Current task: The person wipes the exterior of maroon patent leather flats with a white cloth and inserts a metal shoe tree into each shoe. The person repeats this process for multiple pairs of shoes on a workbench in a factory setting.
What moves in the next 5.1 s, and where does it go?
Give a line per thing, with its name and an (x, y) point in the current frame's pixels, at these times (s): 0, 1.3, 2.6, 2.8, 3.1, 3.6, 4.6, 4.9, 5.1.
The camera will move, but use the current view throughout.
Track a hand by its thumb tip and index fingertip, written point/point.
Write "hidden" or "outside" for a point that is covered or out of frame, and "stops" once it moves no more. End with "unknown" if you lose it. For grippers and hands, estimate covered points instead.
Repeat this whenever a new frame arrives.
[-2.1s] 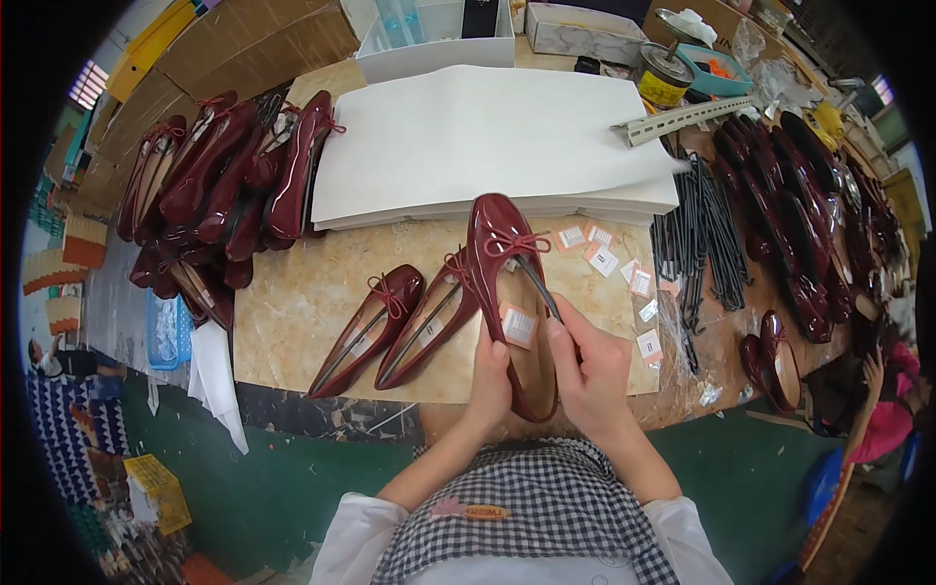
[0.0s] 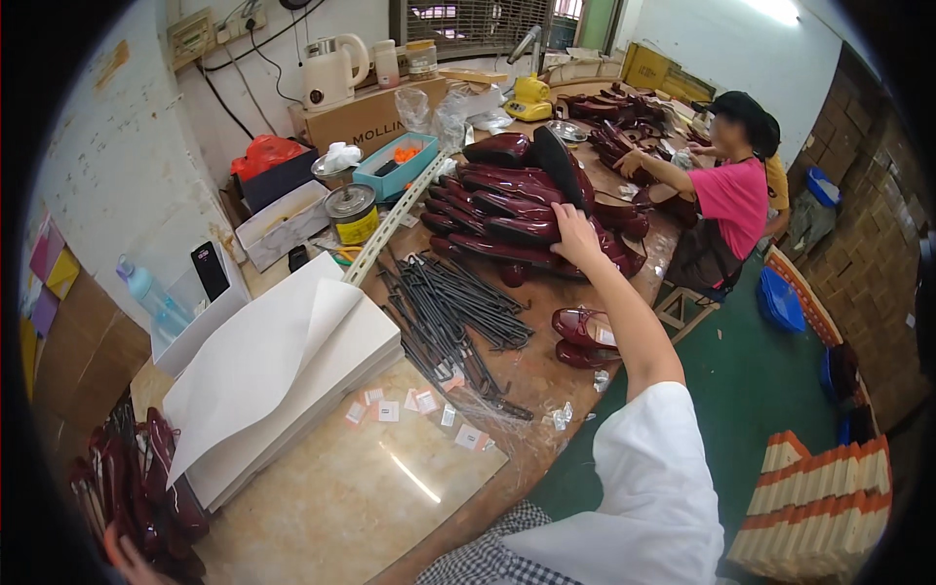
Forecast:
maroon patent flat: hidden (367, 505) (367, 505) (367, 505) (367, 505) (367, 505) (361, 499) (358, 498) (340, 489)
maroon patent flat: hidden (483, 329) (379, 469) (384, 468) (386, 466) (371, 460) stops
white stuffing paper: hidden hidden (397, 445) (368, 461) (374, 451) (360, 448) stops
white stuffing paper: hidden hidden hidden hidden (272, 381) (247, 391) (359, 490) (362, 487) (351, 486)
left hand: (138, 520)/(129, 506) (328, 563)/(312, 551) (446, 494)/(440, 489) (471, 504)/(458, 502) (472, 506)/(458, 508) (270, 394)/(258, 385) (440, 533)/(426, 535) (439, 530)/(425, 533) (386, 495)/(368, 493)
right hand: (557, 251)/(554, 201) (480, 373)/(475, 375) (425, 465)/(415, 452) (398, 460)/(377, 449) (379, 447)/(359, 416) (425, 457)/(408, 426) (361, 495)/(349, 489) (353, 486)/(334, 458) (350, 477)/(332, 450)

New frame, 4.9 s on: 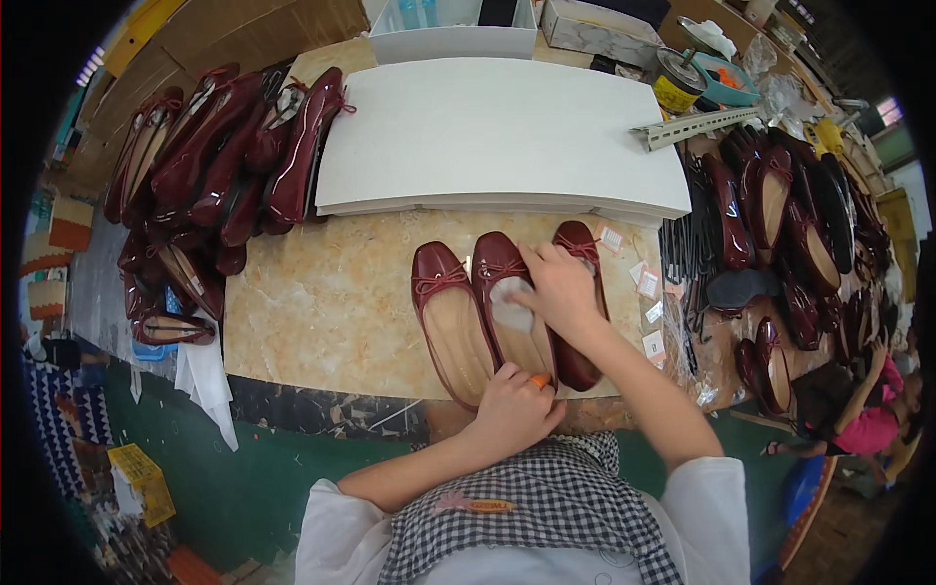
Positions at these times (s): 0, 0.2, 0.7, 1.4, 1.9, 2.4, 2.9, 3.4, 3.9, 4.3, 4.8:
maroon patent flat: (453, 322) (453, 322) (453, 322) (432, 298) (449, 310) (446, 314) (464, 256) (460, 274) (418, 315) (374, 310) (374, 310)
maroon patent flat: (513, 313) (503, 290) (527, 308) (527, 308) (527, 308) (527, 308) (527, 308) (527, 308) (527, 308) (508, 317) (497, 277)
white stuffing paper: (512, 303) (504, 293) hidden hidden hidden (500, 286) (500, 286) (500, 286) (500, 286) (488, 292) (496, 255)
white stuffing paper: (502, 129) (502, 129) (551, 219) (469, 304) (436, 293) (439, 287) (458, 215) (455, 231) hidden hidden hidden
black shoe support rod: hidden hidden hidden hidden hidden hidden (530, 295) (496, 272) (426, 321) (367, 321) (367, 321)
black shoe support rod: hidden hidden hidden hidden hidden hidden hidden hidden hidden (705, 296) (527, 284)
left hand: (559, 404)/(539, 395) (551, 334)/(531, 317) (582, 315)/(571, 305) (483, 373)/(475, 351) (505, 391)/(489, 383) (410, 344)/(401, 309) (442, 289)/(446, 258) (437, 310)/(440, 264) (409, 330)/(389, 297) (475, 321)/(460, 288) (478, 304)/(477, 272)
right hand: (510, 295)/(516, 255) (518, 286)/(524, 247) (623, 308)/(611, 278) (485, 311)/(474, 286) (438, 292)/(441, 252) (684, 277)/(693, 288) (570, 343)/(568, 286) (529, 318)/(515, 301) (652, 288)/(650, 279) (706, 281)/(709, 280) (562, 346)/(553, 320)

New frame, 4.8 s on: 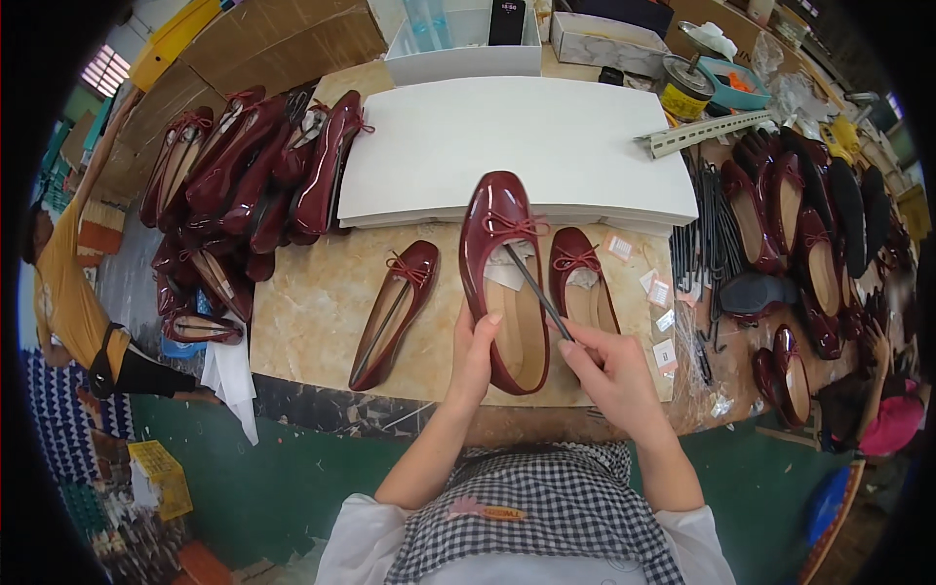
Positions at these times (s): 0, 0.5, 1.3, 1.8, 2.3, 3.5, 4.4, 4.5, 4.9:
maroon patent flat: (506, 284) (512, 307) (444, 310) (444, 310) (462, 295) hidden hidden hidden hidden
maroon patent flat: (584, 295) (584, 295) (562, 318) (530, 305) (491, 353) hidden hidden hidden hidden
white stuffing paper: (582, 278) (582, 278) (577, 279) (537, 265) hidden hidden hidden hidden hidden
black shoe support rod: (537, 291) (523, 302) (438, 321) (438, 321) (451, 305) hidden hidden hidden hidden
black shoe support rod: hidden hidden (675, 308) (557, 299) (486, 360) hidden hidden hidden hidden
maroon patent flat: hidden hidden hidden hidden hidden hidden (608, 294) (624, 296) (576, 318)
white stuffing paper: hidden hidden hidden hidden hidden (528, 151) (528, 151) (528, 151) (501, 143)
left hand: (490, 310)/(492, 281) (489, 329)/(499, 310) (542, 327)/(553, 315) (505, 326)/(526, 304) (467, 351)/(453, 305) unknown
right hand: (567, 350)/(560, 326) (531, 352)/(535, 325) (676, 365)/(680, 339) (571, 342)/(574, 313) (632, 346)/(628, 319) (755, 259)/(780, 232) (575, 338)/(573, 330) (600, 347)/(600, 337) (605, 383)/(603, 354)

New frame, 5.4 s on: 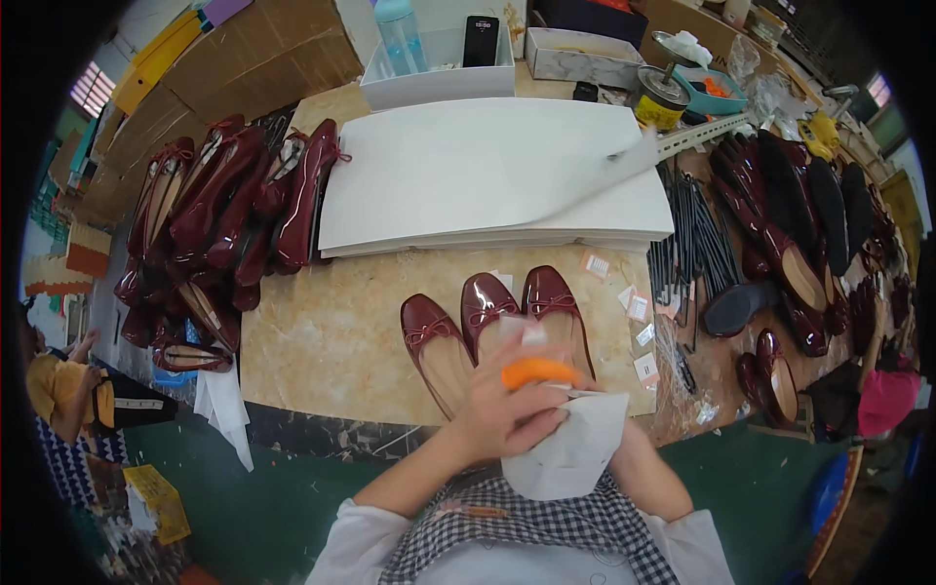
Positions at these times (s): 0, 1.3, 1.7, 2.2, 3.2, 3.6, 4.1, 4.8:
maroon patent flat: (490, 322) (490, 322) (490, 322) (485, 330) (503, 352) stops
white stuffing paper: (563, 424) (550, 315) stops
white stuffing paper: (490, 164) (461, 158) (563, 358) (522, 328) (487, 325) stops
white stuffing paper: hidden hidden (485, 169) (485, 169) (473, 166) (543, 366) (468, 349) (424, 347)
left hand: (553, 392)/(552, 378) (489, 163)/(479, 133) (572, 414)/(583, 399) (544, 396)/(522, 401) (474, 181)/(462, 157) (549, 406)/(557, 389) (474, 403)/(474, 382) (461, 412)/(454, 401)
right hand: (564, 379)/(539, 352) (575, 344)/(576, 309) (594, 352)/(560, 338) (533, 335)/(524, 300) (557, 363)/(554, 328) (554, 365)/(536, 343) (474, 353)/(453, 324) (473, 321)/(468, 292)

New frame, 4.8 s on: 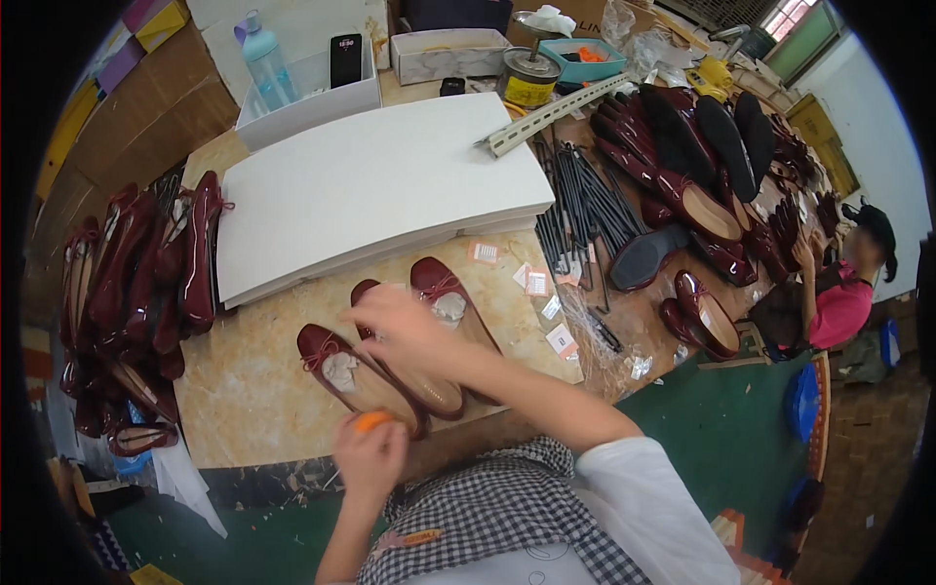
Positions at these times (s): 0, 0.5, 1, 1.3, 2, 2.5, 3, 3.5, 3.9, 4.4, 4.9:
maroon patent flat: (358, 380) (335, 381) (371, 324) (376, 339) (293, 392) stops
maroon patent flat: (409, 358) (409, 358) (409, 358) (411, 356) (414, 351) (374, 316) (363, 321) (363, 331) (377, 354) (337, 360) (337, 360)
maroon patent flat: (456, 314) (456, 314) (456, 314) (456, 314) (456, 314) (456, 314) (456, 314) (456, 314) (456, 314) (447, 326) (397, 331)
white stuffing paper: (449, 307) (449, 307) (449, 307) (449, 307) (449, 307) (449, 307) (449, 307) (449, 307) (449, 307) (446, 303) (398, 301)
white stuffing paper: (398, 335) (398, 335) (398, 335) (398, 335) (398, 335) (368, 286) (360, 297) (351, 300) hidden hidden hidden
white stuffing paper: (341, 370) (314, 368) (368, 299) (367, 313) hidden hidden hidden hidden hidden hidden hidden
black shoe support rod: hidden (598, 259) (409, 326) (404, 313) (290, 403) stops
black shoe support rod: hidden hidden hidden hidden (582, 211) (439, 346) (398, 338) (384, 327) (392, 368) (335, 372) (335, 372)
black shoe support rod: hidden hidden hidden hidden hidden hidden hidden hidden hidden (576, 254) (426, 314)
left hand: (392, 426)/(383, 417) (331, 396)/(342, 372) (346, 351)/(360, 316) (365, 384)/(355, 332) (402, 383)/(371, 348) (376, 351)/(370, 320) (343, 361)/(347, 326) (350, 383)/(348, 338) (369, 377)/(341, 348) (426, 354)/(417, 323) (409, 361)/(383, 323)
right hand: (382, 333)/(371, 306) (602, 269)/(607, 271) (445, 379)/(427, 348) (419, 354)/(412, 323) (583, 215)/(594, 227) (460, 396)/(457, 370) (441, 392)/(423, 356) (414, 366)/(404, 330) (503, 303)/(497, 295) (567, 265)/(570, 257) (457, 353)/(446, 335)

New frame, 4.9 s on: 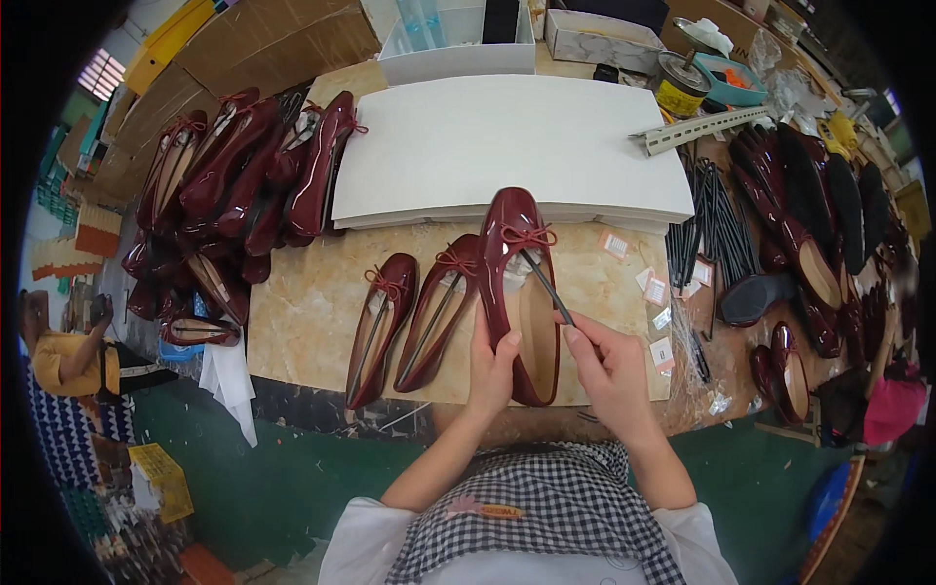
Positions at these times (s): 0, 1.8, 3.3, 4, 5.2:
maroon patent flat: hidden (780, 390) (454, 345) stops
maroon patent flat: (790, 373) (793, 381) (510, 327) stops
maroon patent flat: (755, 297) (755, 297) (581, 323) (572, 311) (572, 311)
white stuffing paper: (509, 146) (509, 146) (509, 146) (582, 412) (562, 293)
right hand: (568, 334)/(561, 314) (769, 416)/(779, 406) (605, 329)/(613, 295) (589, 355)/(584, 320) (599, 327)/(605, 290)

